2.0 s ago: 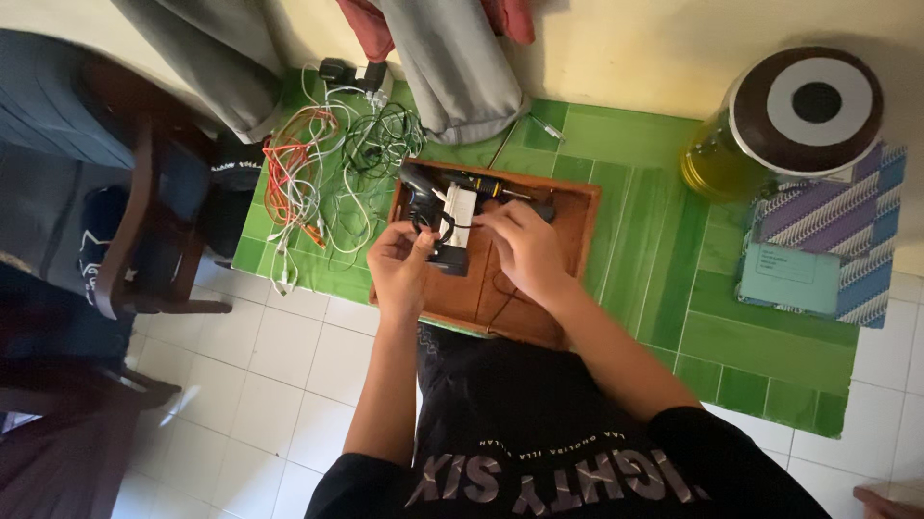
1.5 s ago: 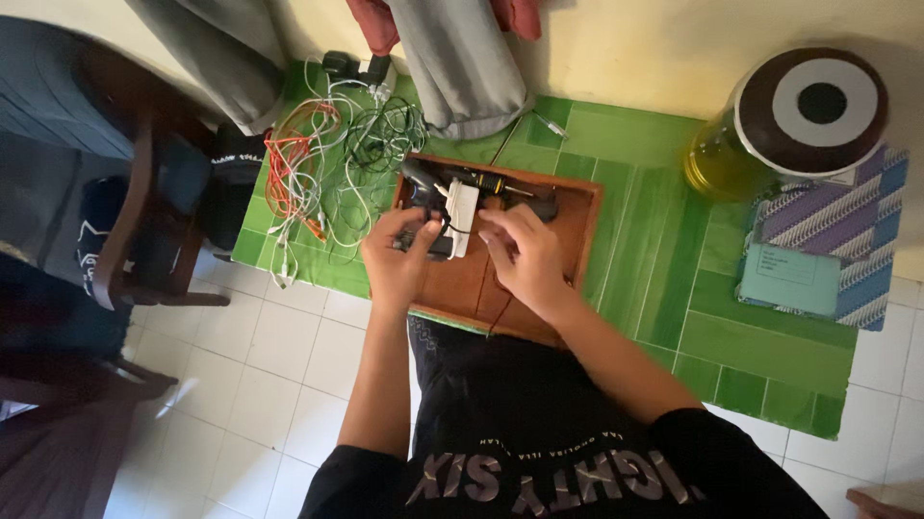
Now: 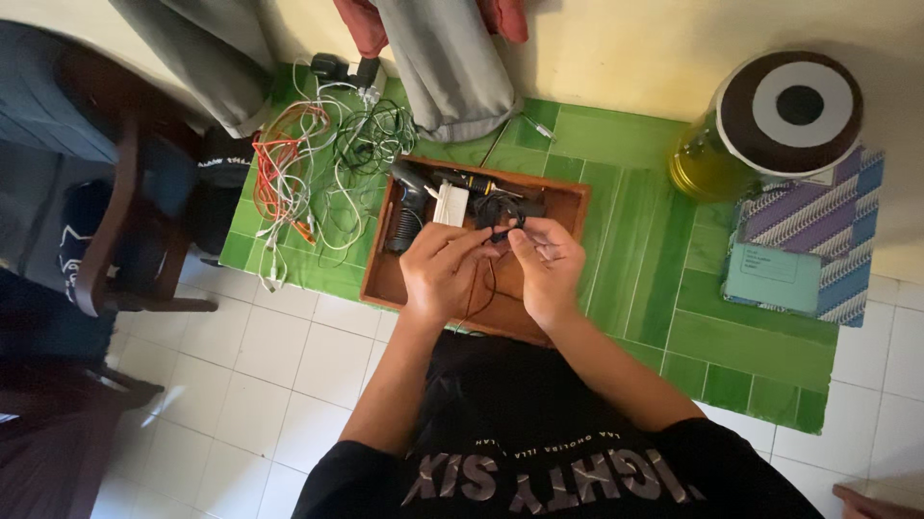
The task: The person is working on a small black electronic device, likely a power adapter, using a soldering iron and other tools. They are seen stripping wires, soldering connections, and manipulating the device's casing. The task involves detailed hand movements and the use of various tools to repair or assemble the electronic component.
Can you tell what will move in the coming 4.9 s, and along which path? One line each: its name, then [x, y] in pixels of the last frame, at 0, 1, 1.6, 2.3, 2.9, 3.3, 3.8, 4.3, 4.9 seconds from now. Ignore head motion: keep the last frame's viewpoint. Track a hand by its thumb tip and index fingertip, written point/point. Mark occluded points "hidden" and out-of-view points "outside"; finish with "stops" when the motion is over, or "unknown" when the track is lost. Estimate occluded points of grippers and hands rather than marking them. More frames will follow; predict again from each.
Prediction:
black power adapter with coiled cable: [500, 219] [487, 236] [472, 230] [479, 245] [499, 265] [489, 262] [483, 260] [501, 259] [499, 255]
left hand: [489, 245]/[485, 230] [498, 264]/[489, 228] [490, 256]/[471, 243] [498, 266]/[476, 256] [507, 273]/[502, 262] [505, 289]/[491, 271] [502, 285]/[490, 270] [496, 266]/[494, 264] [488, 269]/[497, 243]
right hand: [515, 235]/[514, 224] [509, 239]/[506, 232] [499, 254]/[498, 218] [502, 266]/[490, 244] [506, 260]/[510, 253] [512, 270]/[502, 254] [505, 281]/[497, 257] [507, 259]/[510, 257] [505, 263]/[509, 256]

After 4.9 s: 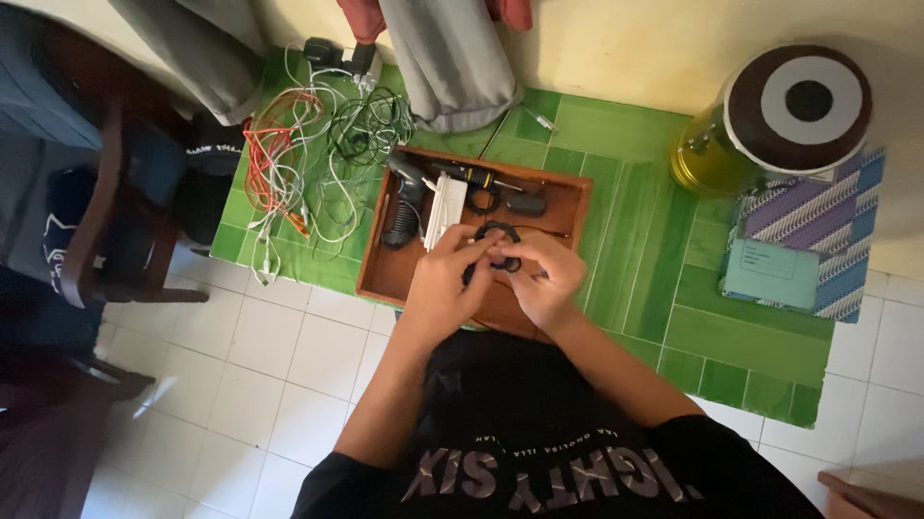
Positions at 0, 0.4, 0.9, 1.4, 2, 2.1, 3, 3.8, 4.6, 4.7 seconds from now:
black power adapter with coiled cable: [498, 247] [485, 250] [476, 240] [522, 224] [569, 199] [577, 199] [526, 230] [583, 217] [547, 235] [541, 236]
left hand: [487, 260]/[496, 234] [484, 262]/[480, 253] [486, 261]/[484, 248] [496, 293]/[477, 293] [453, 327]/[450, 322] [451, 316]/[444, 313] [511, 235]/[504, 235] [403, 239]/[400, 228] [515, 255]/[520, 253] [509, 257]/[513, 255]
right hand: [503, 254]/[508, 247] [514, 268]/[497, 253] [496, 251]/[497, 240] [550, 221]/[553, 213] [588, 203]/[594, 195] [596, 201]/[602, 192] [544, 239]/[543, 233] [603, 222]/[610, 216] [570, 244]/[578, 238] [566, 247]/[574, 240]

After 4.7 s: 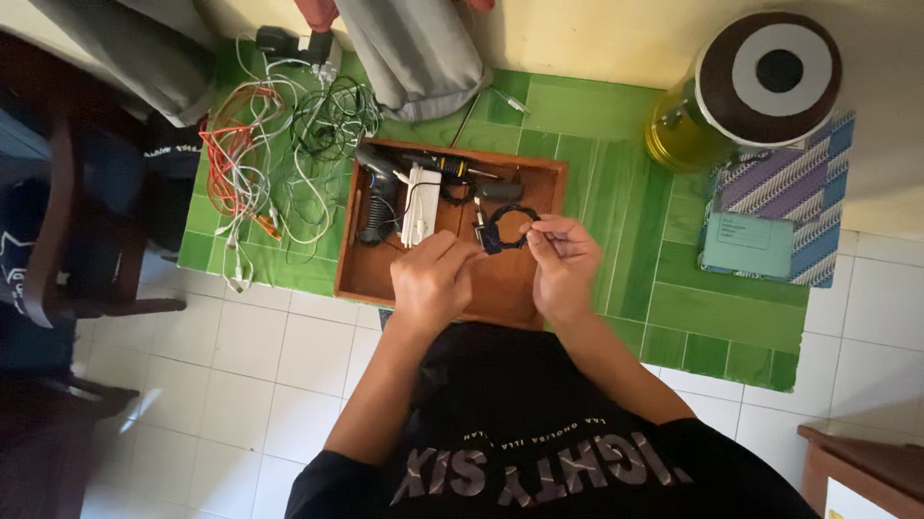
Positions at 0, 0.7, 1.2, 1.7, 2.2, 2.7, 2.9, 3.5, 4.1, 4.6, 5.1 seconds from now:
black power adapter with coiled cable: [504, 228] [508, 224] [509, 219] [497, 231] [496, 232] [482, 205] [475, 196] [473, 209] [463, 208] [468, 207] [483, 213]
left hand: [473, 252]/[475, 251] [511, 247]/[501, 233] [488, 249]/[499, 233] [470, 243]/[457, 244] [465, 246]/[450, 245] [462, 235]/[447, 226] [461, 219]/[439, 204] [451, 222]/[448, 185] [442, 208]/[420, 179] [443, 218]/[440, 191] [460, 227]/[463, 200]
right hand: [532, 235]/[539, 228] [525, 234]/[531, 225] [524, 234]/[530, 226] [520, 234]/[522, 209] [523, 231]/[526, 214] [518, 196]/[526, 181] [509, 193]/[519, 178] [502, 189]/[500, 169] [491, 203]/[483, 178] [498, 201]/[483, 181] [510, 204]/[496, 189]

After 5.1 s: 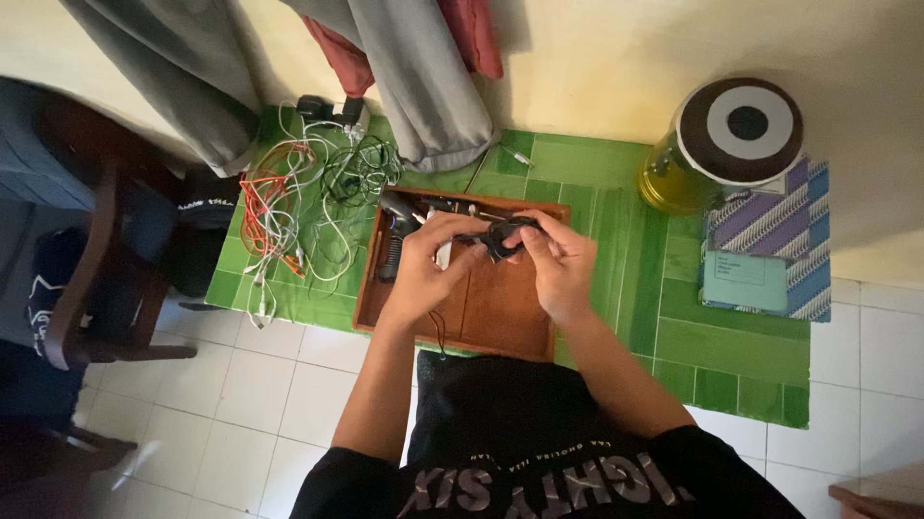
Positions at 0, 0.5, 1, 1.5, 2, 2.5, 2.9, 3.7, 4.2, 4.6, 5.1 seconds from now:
black power adapter with coiled cable: [501, 238] [506, 236] [498, 246] [485, 256] [477, 265] [477, 282] [472, 276] [490, 271] [508, 268] [519, 269] [519, 259]
left hand: [482, 251]/[484, 226] [473, 245]/[470, 238] [488, 250]/[486, 234] [470, 253]/[467, 237] [459, 257]/[468, 241] [462, 273]/[470, 257] [445, 249]/[446, 237] [238, 277]/[249, 274] [200, 259]/[234, 267] [213, 264]/[205, 263] [293, 264]/[257, 207]
right hand: [524, 230]/[512, 219] [531, 226]/[524, 211] [510, 237]/[501, 224] [497, 248]/[485, 231] [493, 247]/[481, 236] [495, 258]/[486, 246] [489, 262]/[482, 253] [530, 240]/[525, 234] [541, 240]/[534, 232] [557, 241]/[551, 228] [557, 237]/[550, 226]

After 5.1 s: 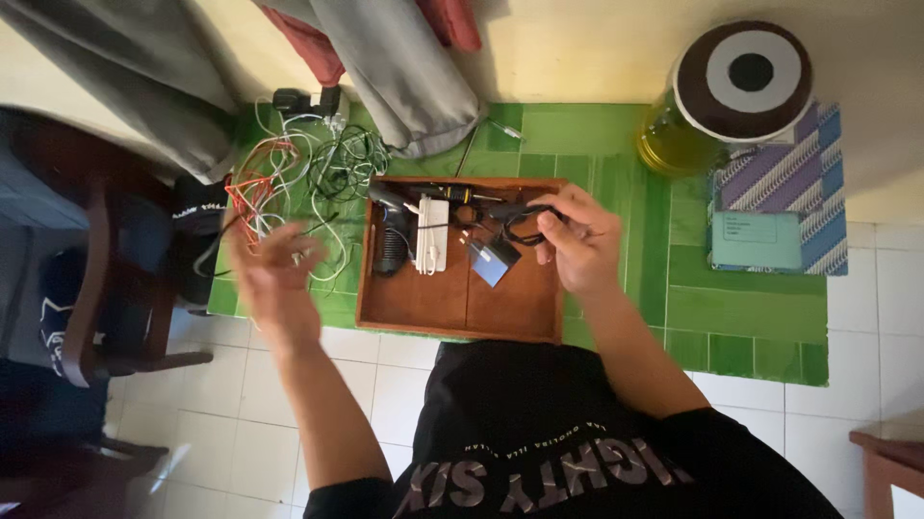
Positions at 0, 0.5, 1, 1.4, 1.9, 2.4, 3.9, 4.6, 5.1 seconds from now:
black power adapter with coiled cable: [505, 245] [495, 260] [494, 261] [485, 264] [482, 263] [480, 269] [463, 272] [473, 279] [482, 263]
left hand: [270, 275]/[231, 218] [467, 257]/[474, 242] [480, 259]/[475, 256] [469, 260]/[455, 262] [462, 256]/[447, 261] [467, 265]/[453, 269] [453, 258]/[446, 249] [466, 276]/[458, 244] [475, 262]/[477, 254]
right hand: [543, 219]/[536, 206] [520, 236]/[513, 223] [512, 231]/[504, 215] [504, 240]/[489, 221] [504, 236]/[494, 219] [495, 243]/[489, 226] [468, 265]/[467, 227] [483, 255]/[478, 247] [486, 242]/[481, 220]

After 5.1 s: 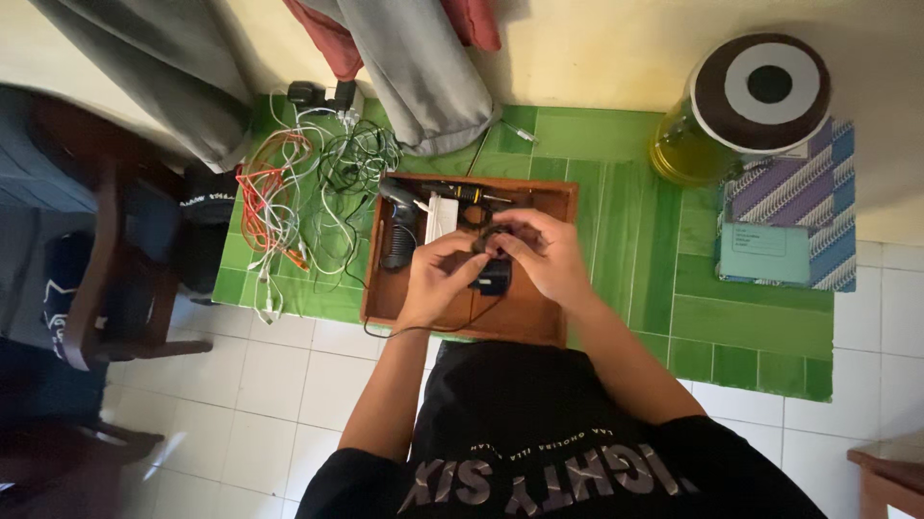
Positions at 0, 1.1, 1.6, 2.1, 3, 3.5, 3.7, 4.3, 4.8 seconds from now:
black power adapter with coiled cable: [492, 259] [462, 298] [455, 303] [440, 293] [540, 257] [547, 282] [531, 288] [474, 295] [432, 275]
left hand: [486, 259]/[488, 251] [452, 286]/[443, 284] [445, 284]/[437, 290] [441, 283]/[441, 285] [520, 244]/[527, 235] [535, 270]/[545, 265] [522, 271]/[530, 270] [456, 272]/[468, 265] [388, 251]/[403, 252]
right hand: [498, 239]/[494, 217] [365, 200]/[358, 200] [357, 214]/[345, 210] [638, 141]/[638, 147] [592, 255]/[598, 244] [556, 265]/[562, 221] [560, 276]/[545, 245] [508, 247]/[510, 244] [523, 285]/[521, 282]

